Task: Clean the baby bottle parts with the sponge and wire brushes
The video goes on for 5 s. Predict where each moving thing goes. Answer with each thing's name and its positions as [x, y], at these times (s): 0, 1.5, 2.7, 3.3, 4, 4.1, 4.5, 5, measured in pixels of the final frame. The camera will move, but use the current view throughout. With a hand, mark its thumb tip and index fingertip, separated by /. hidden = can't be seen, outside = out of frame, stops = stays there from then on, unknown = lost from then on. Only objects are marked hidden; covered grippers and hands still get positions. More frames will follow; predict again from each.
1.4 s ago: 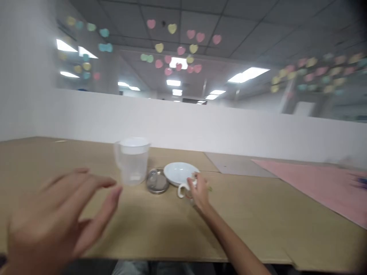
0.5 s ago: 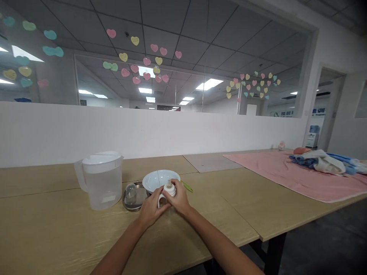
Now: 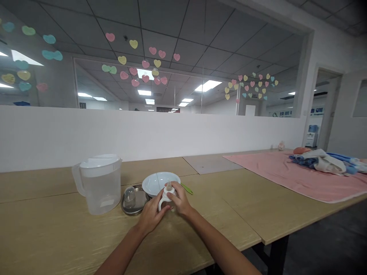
bottle nipple with white collar: [169, 189] [182, 178] [187, 174] [188, 173] [181, 178] [178, 181] [176, 182] [174, 184]
right hand: [168, 193]/[166, 186] [178, 183]/[182, 174] [184, 178]/[188, 171] [184, 175]/[188, 171] [177, 180]/[179, 177] [175, 182]/[176, 178] [173, 184]/[174, 181] [172, 183]/[171, 184]

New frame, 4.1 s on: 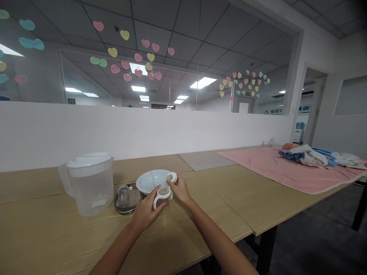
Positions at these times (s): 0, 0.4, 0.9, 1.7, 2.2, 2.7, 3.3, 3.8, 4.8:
right hand: [169, 180]/[170, 176] [167, 181]/[168, 178] [167, 180]/[166, 182] [168, 179]/[167, 178] [170, 176]/[165, 180] [171, 175]/[167, 177] [174, 175]/[174, 176] [174, 173]/[175, 177] unknown

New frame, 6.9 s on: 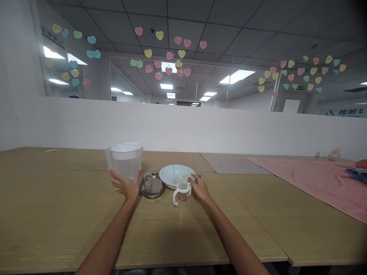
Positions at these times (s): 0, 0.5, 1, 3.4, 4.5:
translucent plastic pitcher: [127, 163] [132, 161] [137, 158] hidden [156, 159]
right hand: [190, 177]/[190, 175] [186, 182]/[184, 180] [185, 182]/[184, 184] stops

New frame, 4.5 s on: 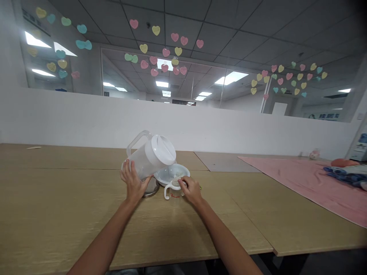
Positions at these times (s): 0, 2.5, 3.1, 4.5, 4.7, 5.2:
translucent plastic pitcher: [150, 157] [121, 166] stops
yellow sponge brush with green handle: [200, 187] hidden [190, 172] [195, 171] [195, 171] [193, 168]
left hand: [152, 174]/[133, 161] [143, 171]/[131, 161] [168, 180]/[171, 180] [166, 179]/[167, 176] [165, 183]/[167, 175] [163, 179]/[160, 167]
right hand: [179, 180]/[180, 185] [193, 174]/[189, 174] [193, 185]/[191, 183] [198, 182]/[195, 176] [197, 180]/[196, 174] [197, 178]/[196, 172]

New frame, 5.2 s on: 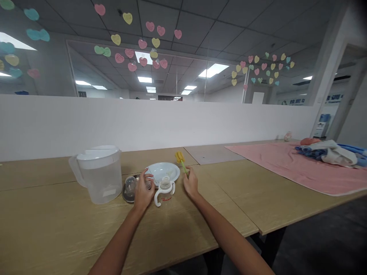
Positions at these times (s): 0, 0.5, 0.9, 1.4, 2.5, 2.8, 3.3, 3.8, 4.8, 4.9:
yellow sponge brush with green handle: [182, 164] [179, 162] [178, 159] [166, 169] [165, 170] [167, 169] [165, 172] [165, 172] [174, 165] [174, 165]
small round translucent bottle part: [149, 180] [146, 179] [146, 175] [148, 173] [148, 171] [149, 170] [145, 168] [145, 169] [135, 180] [135, 181]
left hand: [152, 181]/[147, 169] [153, 178]/[142, 167] [150, 172]/[138, 166] [152, 174]/[151, 175] [151, 172]/[152, 172] [151, 172]/[152, 173] [145, 172]/[145, 171] [147, 172]/[146, 171] [138, 180]/[139, 181] [139, 181]/[140, 182]
right hand: [187, 174]/[185, 168] [185, 174]/[182, 167] [184, 173]/[181, 165] [177, 175]/[175, 170] [175, 179]/[173, 176] [175, 177]/[175, 176] [173, 179]/[173, 177] [174, 177]/[175, 177] [182, 171]/[182, 173] [182, 171]/[182, 174]

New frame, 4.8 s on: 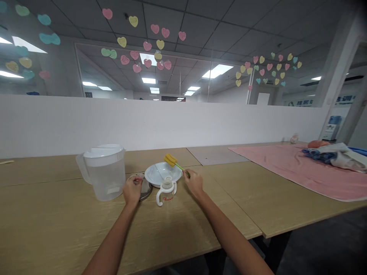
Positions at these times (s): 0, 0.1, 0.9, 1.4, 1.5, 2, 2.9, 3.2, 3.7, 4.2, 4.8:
bottle nipple with white collar: hidden hidden hidden hidden hidden hidden [167, 174] [159, 170] [151, 174] [148, 170] [150, 171]
yellow sponge brush with green handle: [177, 165] [177, 165] [178, 165] [179, 165] [178, 168] [179, 172] [180, 165] [181, 164] [169, 169] [168, 169] [166, 172]
left hand: [141, 179]/[142, 180] [142, 180]/[143, 181] [140, 182]/[144, 181] [142, 182]/[145, 179] [143, 181]/[145, 179] [143, 181]/[145, 179] [165, 175]/[168, 173] [160, 171]/[161, 171] [153, 176]/[152, 174] [147, 173]/[147, 172] [149, 176]/[151, 176]
right hand: [184, 171]/[184, 174] [184, 171]/[184, 174] [186, 173]/[186, 176] [188, 174]/[185, 170] [187, 174]/[184, 171] [185, 177]/[181, 174] [188, 172]/[184, 169] [189, 172]/[185, 168] [183, 178]/[177, 173] [182, 180]/[177, 175] [181, 180]/[176, 177]

